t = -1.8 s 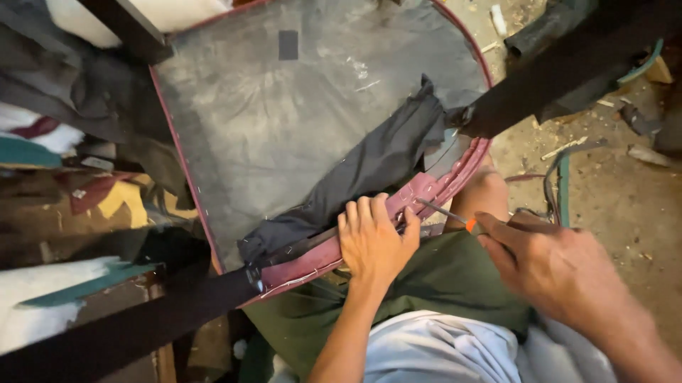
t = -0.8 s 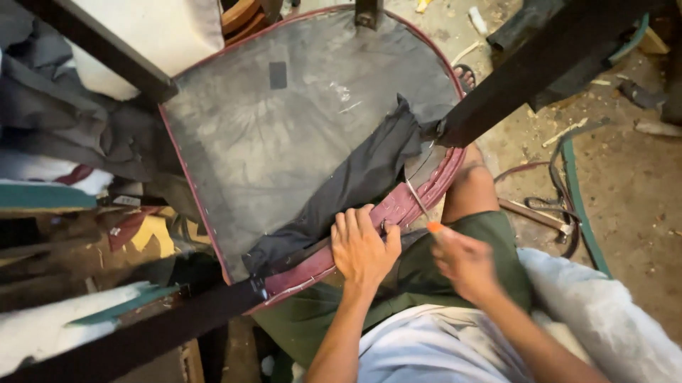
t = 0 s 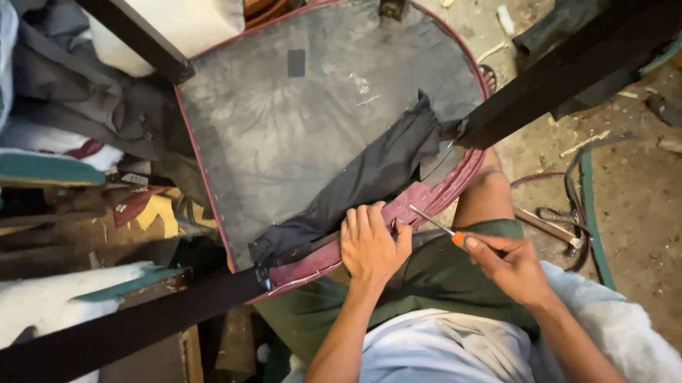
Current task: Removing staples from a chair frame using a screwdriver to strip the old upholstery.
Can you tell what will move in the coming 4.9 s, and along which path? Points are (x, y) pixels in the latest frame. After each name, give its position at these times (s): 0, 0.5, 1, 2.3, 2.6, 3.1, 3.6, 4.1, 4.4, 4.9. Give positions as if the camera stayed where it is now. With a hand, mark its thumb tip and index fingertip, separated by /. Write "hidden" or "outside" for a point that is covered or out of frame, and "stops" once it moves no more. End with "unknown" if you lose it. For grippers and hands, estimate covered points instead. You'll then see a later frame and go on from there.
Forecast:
orange and grey screwdriver: (458, 238) (491, 221) (479, 220) (460, 231) (480, 224) (453, 232) (474, 224) (472, 226) (472, 224) (457, 239)
left hand: (395, 223)/(382, 205) (400, 217)/(382, 204) (404, 210)/(380, 205) (410, 209)/(403, 192) (421, 193)/(423, 187) (412, 195)/(413, 187) (413, 200)/(416, 197) (451, 231)/(448, 229) (467, 214)/(466, 225) (451, 225)/(457, 231)
right hand: (471, 242)/(467, 236) (503, 229)/(482, 226) (490, 235)/(488, 214) (476, 227)/(463, 239) (489, 234)/(491, 220) (458, 236)/(449, 252) (487, 233)/(484, 223) (487, 221)/(473, 248) (478, 241)/(496, 227) (468, 265)/(466, 254)

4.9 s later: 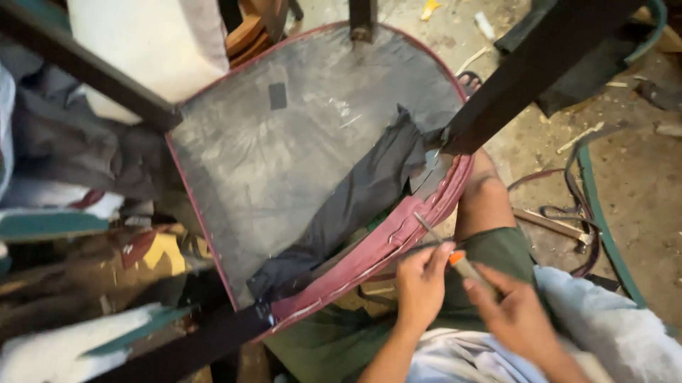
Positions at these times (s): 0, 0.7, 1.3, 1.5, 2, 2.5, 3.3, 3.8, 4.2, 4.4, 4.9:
orange and grey screwdriver: (456, 257) (500, 253) (566, 241) (564, 233) (497, 159) (523, 161) (499, 206) (494, 203) (457, 193) (502, 213) (502, 207)
left hand: (447, 246)/(454, 251) (433, 234)/(425, 211) (451, 220)/(438, 194) (452, 212)/(453, 208) (464, 224)/(458, 220) (472, 245)/(454, 205) (434, 219)/(383, 196) (437, 223)/(393, 222) stops
right hand: (470, 284)/(468, 271) (502, 281)/(509, 261) (576, 270)/(588, 246) (573, 257)/(579, 241) (463, 175)/(478, 187) (497, 178)/(501, 184) (521, 221)/(502, 198) (531, 208)/(499, 201) (471, 207)/(460, 188) (517, 224)/(505, 205) (538, 215)/(504, 207)

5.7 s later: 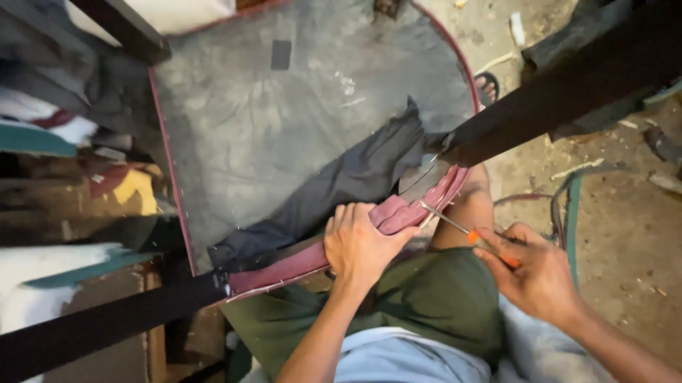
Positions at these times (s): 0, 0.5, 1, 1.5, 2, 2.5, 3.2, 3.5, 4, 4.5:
orange and grey screwdriver: (472, 236) (461, 241) (474, 239) (475, 243) (473, 242) (472, 239) (458, 237) (481, 238) (470, 238) (470, 242)
right hand: (483, 254)/(480, 230) (473, 250)/(465, 233) (487, 256)/(481, 228) (492, 252)/(481, 242) (487, 246)/(480, 236) (481, 230)/(508, 270) (465, 226)/(446, 249) (495, 253)/(494, 233) (479, 249)/(480, 231) (478, 256)/(480, 238)

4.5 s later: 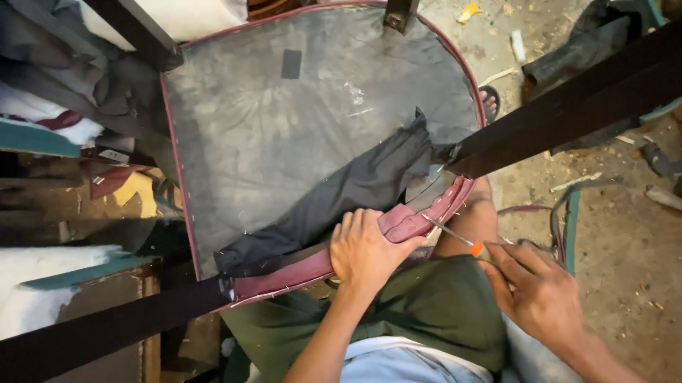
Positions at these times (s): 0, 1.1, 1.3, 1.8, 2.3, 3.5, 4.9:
orange and grey screwdriver: (476, 249) (474, 245) (471, 249) (489, 229) (507, 221) (482, 237) (476, 239)
left hand: (425, 242)/(377, 224) (425, 241)/(377, 227) (427, 240)/(376, 225) (429, 243)/(385, 222) (441, 236)/(397, 216) (440, 235)/(395, 217) (436, 238)/(393, 220)
right hand: (484, 263)/(486, 245) (484, 247)/(488, 265) (477, 261)/(487, 247) (485, 245)/(497, 227) (517, 232)/(503, 210) (488, 228)/(489, 259) (486, 232)/(478, 246)

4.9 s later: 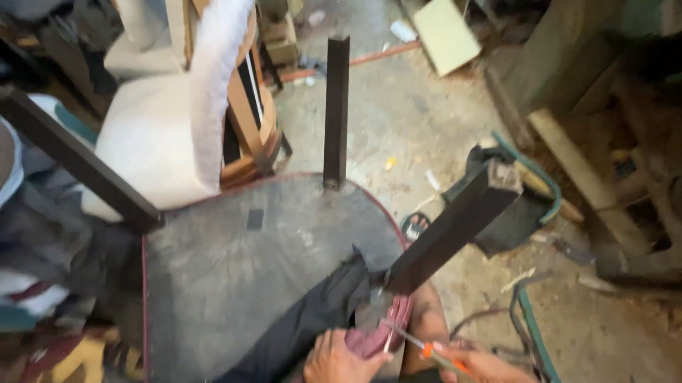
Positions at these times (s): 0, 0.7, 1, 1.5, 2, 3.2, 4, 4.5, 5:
orange and grey screwdriver: (427, 350) (435, 344) (430, 348) (434, 352) (441, 330) (440, 324) (445, 334) (441, 327) (434, 334)
right hand: (434, 341)/(431, 358) (443, 355)/(438, 343) (441, 359)/(435, 342) (439, 367)/(453, 358) (450, 344)/(448, 324) (449, 336)/(445, 321) (450, 351)/(447, 325) (454, 339)/(445, 324) (446, 341)/(434, 330)

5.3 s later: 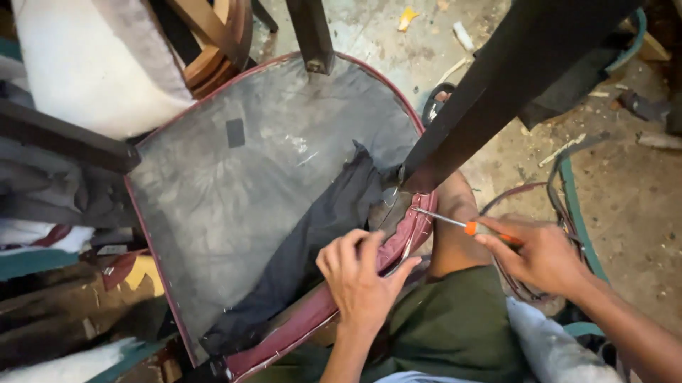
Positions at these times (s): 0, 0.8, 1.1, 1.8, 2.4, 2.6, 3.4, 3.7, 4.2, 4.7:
orange and grey screwdriver: (470, 228) (471, 232) (469, 235) (472, 226) (468, 227) (467, 229) (469, 222) (465, 231) (462, 222) (472, 213)
maroon upholstered chair with dark legs: (275, 204) (271, 205) (268, 205) (266, 209) (267, 205) (268, 200) (266, 203) (264, 205) (257, 205) (199, 226)
left hand: (420, 256)/(379, 234) (410, 237)/(405, 231) (419, 239)/(407, 234) (405, 251)/(420, 241) (415, 243)/(415, 249) (423, 243)/(417, 238) (392, 230)/(390, 228) (395, 227)/(389, 225) (408, 185)/(365, 138) outside/(542, 12)
right hand: (484, 240)/(474, 218) (487, 247)/(476, 229) (485, 250)/(471, 229) (492, 240)/(476, 225) (482, 240)/(471, 223) (481, 234)/(462, 229) (478, 223)/(499, 246) (475, 243)/(468, 225) (475, 235)/(467, 210) (484, 230)/(482, 204)

